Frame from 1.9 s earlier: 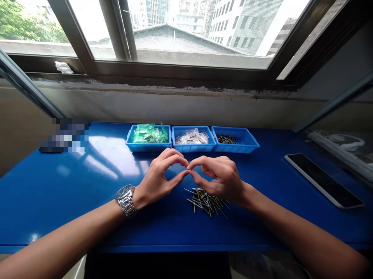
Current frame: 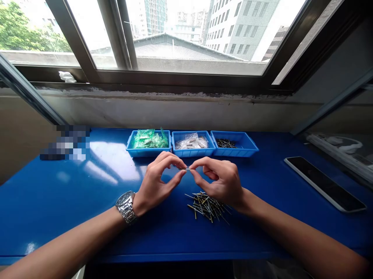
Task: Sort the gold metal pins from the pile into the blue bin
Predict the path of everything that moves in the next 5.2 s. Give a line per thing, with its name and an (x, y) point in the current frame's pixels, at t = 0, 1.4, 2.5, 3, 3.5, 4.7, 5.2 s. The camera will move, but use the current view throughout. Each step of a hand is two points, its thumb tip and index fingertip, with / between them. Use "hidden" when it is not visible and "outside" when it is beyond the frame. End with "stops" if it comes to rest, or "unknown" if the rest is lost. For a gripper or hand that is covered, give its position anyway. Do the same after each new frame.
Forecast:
gold-tipped metal pin: hidden hidden hidden (199, 189) (189, 174) (187, 173) (188, 176)
left hand: (186, 170)/(186, 168) (188, 174)/(188, 173) (183, 168)/(185, 177) (184, 169)/(186, 177) (188, 176)/(189, 174) (187, 173)/(187, 172) (189, 177)/(190, 175)
right hand: (192, 171)/(192, 171) (192, 175)/(191, 174) (213, 191)/(213, 190) (208, 188)/(208, 191) (195, 177)/(194, 177) (189, 178)/(189, 175) (189, 179)/(190, 177)

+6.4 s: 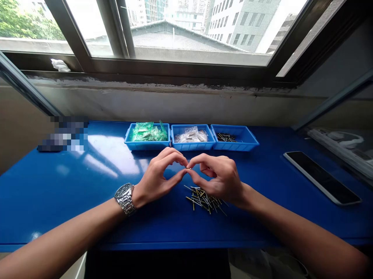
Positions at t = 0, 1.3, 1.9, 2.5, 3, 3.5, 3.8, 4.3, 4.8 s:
gold-tipped metal pin: (186, 168) (187, 160) hidden hidden hidden hidden hidden hidden hidden
gold-tipped metal pin: hidden hidden (218, 166) (204, 166) (189, 169) stops
left hand: (187, 169)/(188, 168) (184, 164)/(186, 160) (183, 162)/(183, 163) (184, 164)/(187, 164) (186, 170)/(189, 169) (187, 167)/(187, 167) (188, 170)/(188, 169) (187, 168)/(188, 166) (187, 170)/(189, 168)
right hand: (189, 172)/(190, 170) (194, 164)/(193, 162) (222, 165)/(233, 169) (211, 167)/(213, 169) (194, 172)/(193, 171) (192, 169)/(192, 167) stops

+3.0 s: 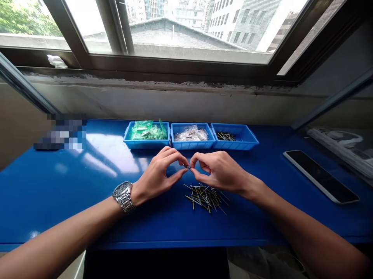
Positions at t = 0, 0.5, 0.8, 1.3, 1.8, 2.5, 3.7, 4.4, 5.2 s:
right hand: (193, 171)/(192, 169) (192, 168)/(192, 166) (191, 169)/(191, 168) (190, 169)/(189, 167) (190, 169)/(190, 168) (190, 167)/(189, 166) (190, 167)/(189, 166) (190, 166)/(188, 165) (205, 176)/(206, 178)

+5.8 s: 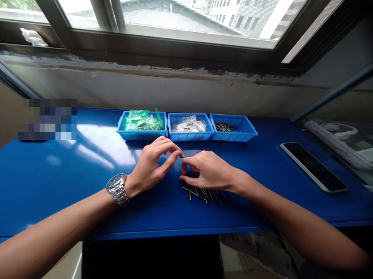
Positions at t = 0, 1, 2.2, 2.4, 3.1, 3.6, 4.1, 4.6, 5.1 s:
gold-tipped metal pin: (183, 178) (183, 151) (183, 152) (183, 154) (184, 158) (183, 154) (184, 152) (182, 153) hidden
left hand: (181, 152)/(182, 159) (183, 154)/(182, 153) (182, 154)/(182, 153) (183, 157)/(185, 155) (185, 160)/(187, 158) (184, 157)/(186, 154) (183, 155)/(184, 153) (183, 155)/(184, 153) (178, 150)/(182, 145)
right hand: (184, 178)/(186, 176) (189, 154)/(189, 153) (188, 157)/(188, 155) (184, 162)/(182, 159) (186, 162)/(187, 160) (184, 161)/(183, 158) (188, 157)/(189, 155) (185, 159)/(183, 157) (230, 122)/(233, 123)

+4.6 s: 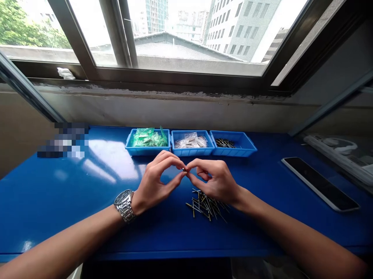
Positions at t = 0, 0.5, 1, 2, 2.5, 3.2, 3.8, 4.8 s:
left hand: (186, 171)/(187, 170) (181, 166)/(185, 162) (181, 167)/(186, 163) (186, 171)/(186, 171) stops
right hand: (188, 175)/(186, 173) (229, 139)/(231, 140) (192, 190)/(199, 189) (193, 168)/(192, 168) (186, 177)/(186, 174) (191, 175)/(191, 173) (189, 175)/(189, 173) (186, 178)/(186, 174)

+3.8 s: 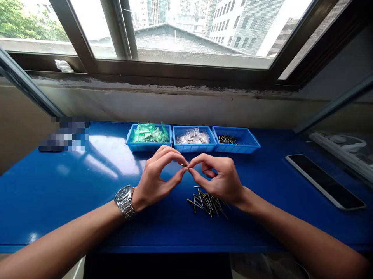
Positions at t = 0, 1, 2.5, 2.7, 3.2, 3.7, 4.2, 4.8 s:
gold-tipped metal pin: (186, 167) (186, 168) (189, 167) (190, 172) (208, 145) hidden hidden hidden
gold-tipped metal pin: hidden hidden hidden hidden (202, 188) (202, 188) (197, 185) (196, 167)
left hand: (187, 168)/(187, 166) (188, 170)/(189, 168) (189, 170)/(188, 168) (191, 174)/(192, 172) (183, 161)/(186, 156) (181, 162)/(186, 160) (182, 163)/(187, 162) (187, 170)/(191, 164)
right hand: (190, 171)/(191, 169) (188, 174)/(187, 171) (193, 170)/(193, 169) (194, 174)/(192, 173) (210, 149)/(209, 149) (211, 175)/(210, 174) (200, 186)/(203, 186) (197, 167)/(200, 167)

